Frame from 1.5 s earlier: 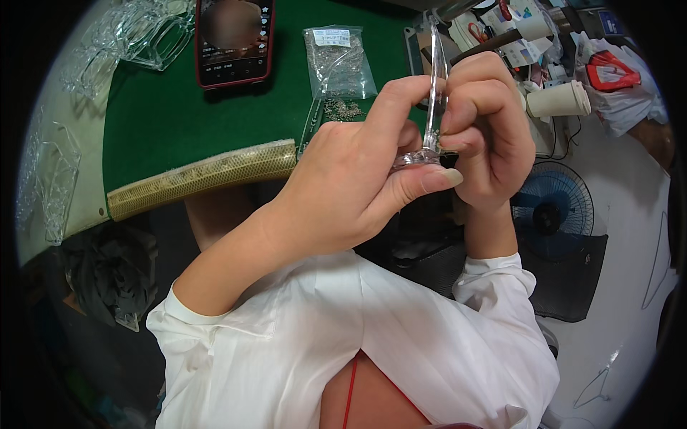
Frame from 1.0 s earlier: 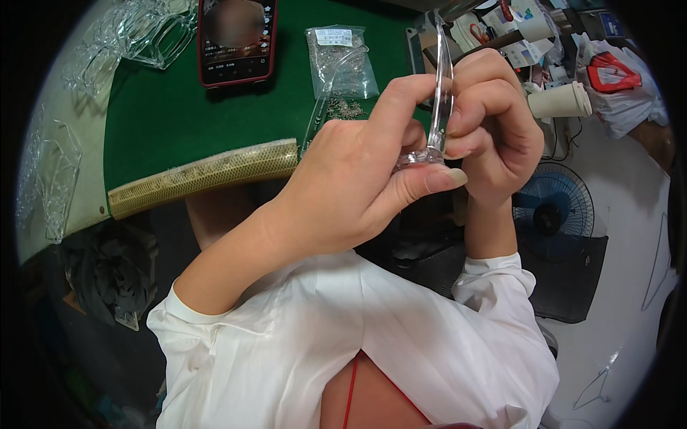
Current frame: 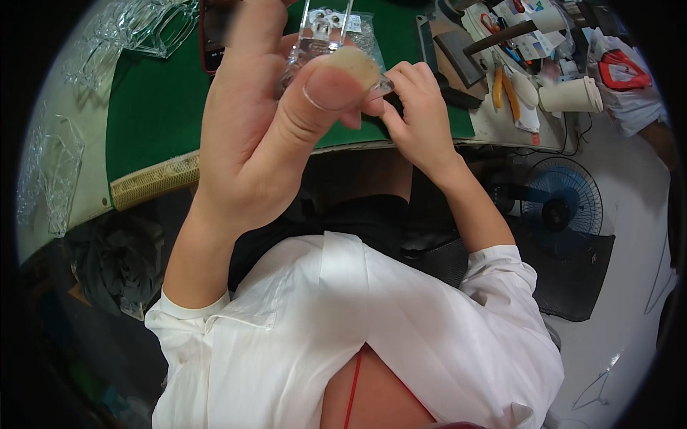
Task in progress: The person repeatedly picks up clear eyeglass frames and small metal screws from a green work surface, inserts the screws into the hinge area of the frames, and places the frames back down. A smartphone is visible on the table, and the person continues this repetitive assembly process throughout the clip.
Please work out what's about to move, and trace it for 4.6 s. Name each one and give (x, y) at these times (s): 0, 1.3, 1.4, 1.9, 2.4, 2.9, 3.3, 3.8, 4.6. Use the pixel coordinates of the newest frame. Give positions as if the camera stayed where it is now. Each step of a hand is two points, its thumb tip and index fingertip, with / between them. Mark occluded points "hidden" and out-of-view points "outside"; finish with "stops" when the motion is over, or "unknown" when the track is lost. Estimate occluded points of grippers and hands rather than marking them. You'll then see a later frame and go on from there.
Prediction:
clear eyeglass frame: (325, 48) (411, 126) (422, 131) (423, 131) (423, 135) (440, 99) (508, 57) (537, 37) (525, 27)
left hand: (350, 81)/outside (440, 163)/(414, 57) (445, 172)/(423, 64) (436, 166)/(425, 66) (442, 172)/(427, 75) (468, 129)/(430, 34) (490, 74)/(484, 53) (524, 57)/(505, 51) (501, 53)/(489, 44)
right hand: (371, 102)/(380, 96) (442, 111)/(448, 96) (442, 123)/(453, 98) (435, 119)/(449, 99) (435, 126)/(449, 97) (450, 77)/(456, 65) (531, 52)/(513, 39) (562, 35)/(555, 29) unknown

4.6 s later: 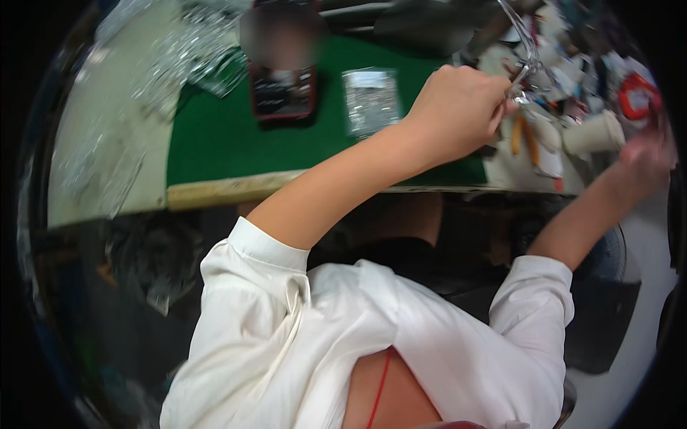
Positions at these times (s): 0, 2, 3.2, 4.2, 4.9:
clear eyeglass frame: hidden (178, 130) (252, 157) (424, 194) (425, 191)
left hand: (499, 104)/(490, 96) (98, 135)/(152, 91) (281, 168)/(238, 111) (428, 219)/(432, 125) (428, 216)/(432, 124)

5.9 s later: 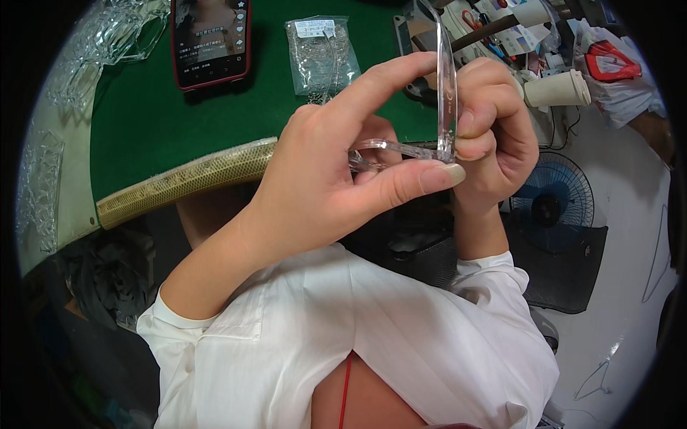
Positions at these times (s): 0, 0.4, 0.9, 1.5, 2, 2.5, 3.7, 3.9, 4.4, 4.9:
clear eyeglass frame: (413, 148) (414, 144) (441, 89) (512, 30) (517, 19) (481, 21) (288, 168) (395, 146) (410, 149) (410, 148)
left hand: (426, 183)/(413, 68) (437, 180)/(416, 64) (439, 117)/(441, 18) (493, 49)/(495, 42) (507, 42)/(507, 37) (494, 41)/(508, 27) (329, 187)/(279, 35) (409, 177)/(393, 75) (417, 179)/(414, 86) (414, 176)/(413, 90)
right hand: (446, 137)/(454, 118) (440, 130)/(452, 118) (486, 106)/(468, 66) (572, 52)/(556, 45) unknown

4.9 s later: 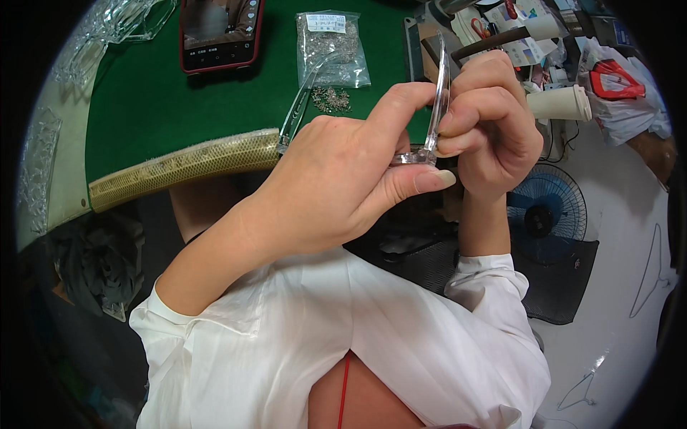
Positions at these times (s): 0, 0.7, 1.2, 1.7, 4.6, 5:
clear eyeglass frame: (419, 148) (414, 142) (414, 138) (415, 140) (33, 177) (50, 152)
left hand: (421, 176)/(425, 91) (438, 170)/(422, 84) (435, 167)/(421, 78) (430, 171)/(419, 69) (38, 213)/(39, 208) unknown
right hand: (428, 141)/(443, 116) (431, 139)/(440, 111) (420, 135)/(440, 108) (422, 134)/(456, 106) (471, 90)/(481, 77) (461, 98)/(468, 90)

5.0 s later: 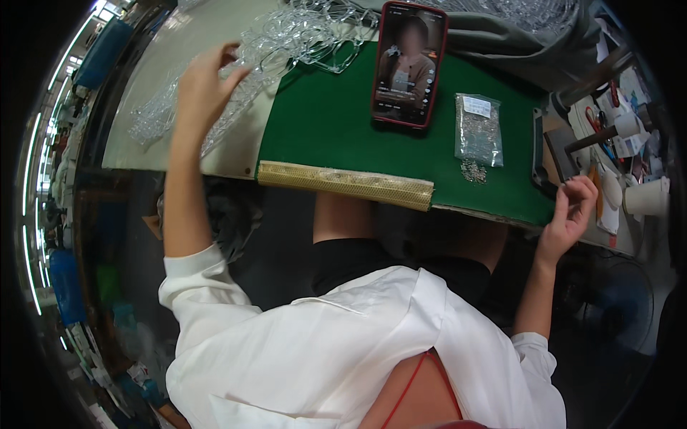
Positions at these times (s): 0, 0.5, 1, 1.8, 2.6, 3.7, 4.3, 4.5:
clear eyeglass frame: hidden hidden (312, 77) (391, 160) (389, 163) (466, 217) (509, 216) (508, 220)
left hand: (243, 68)/(236, 45) outside (232, 1)/(291, 21) (400, 173)/(390, 90) (391, 176)/(388, 95) (474, 247)/(487, 133) (512, 241)/(531, 165) (510, 240)/(530, 165)
right hand: (563, 189)/(569, 182) (505, 191)/(504, 183) (496, 189)/(494, 183) (482, 176)/(493, 179) (500, 181)/(498, 179) (520, 179)/(521, 183) (527, 209)/(539, 200) (525, 213)/(537, 201)

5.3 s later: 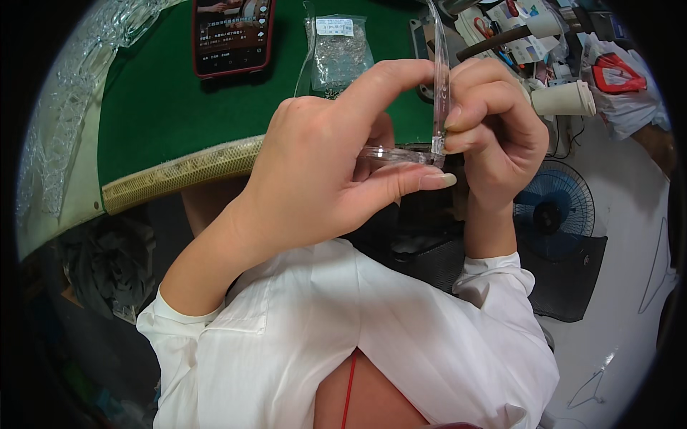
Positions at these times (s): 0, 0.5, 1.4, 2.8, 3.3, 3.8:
clear eyeglass frame: (410, 152) (409, 148) (415, 144) (529, 43) (528, 28) (497, 30)
left hand: (411, 179)/(417, 78) (416, 177)/(419, 72) (427, 178)/(426, 74) (512, 61)/(510, 55) (517, 50)/(515, 46) (494, 52)/(508, 32)
right hand: (441, 129)/(449, 118) (436, 126)/(448, 107) (447, 124)/(456, 105) (549, 48)/(537, 37) unknown

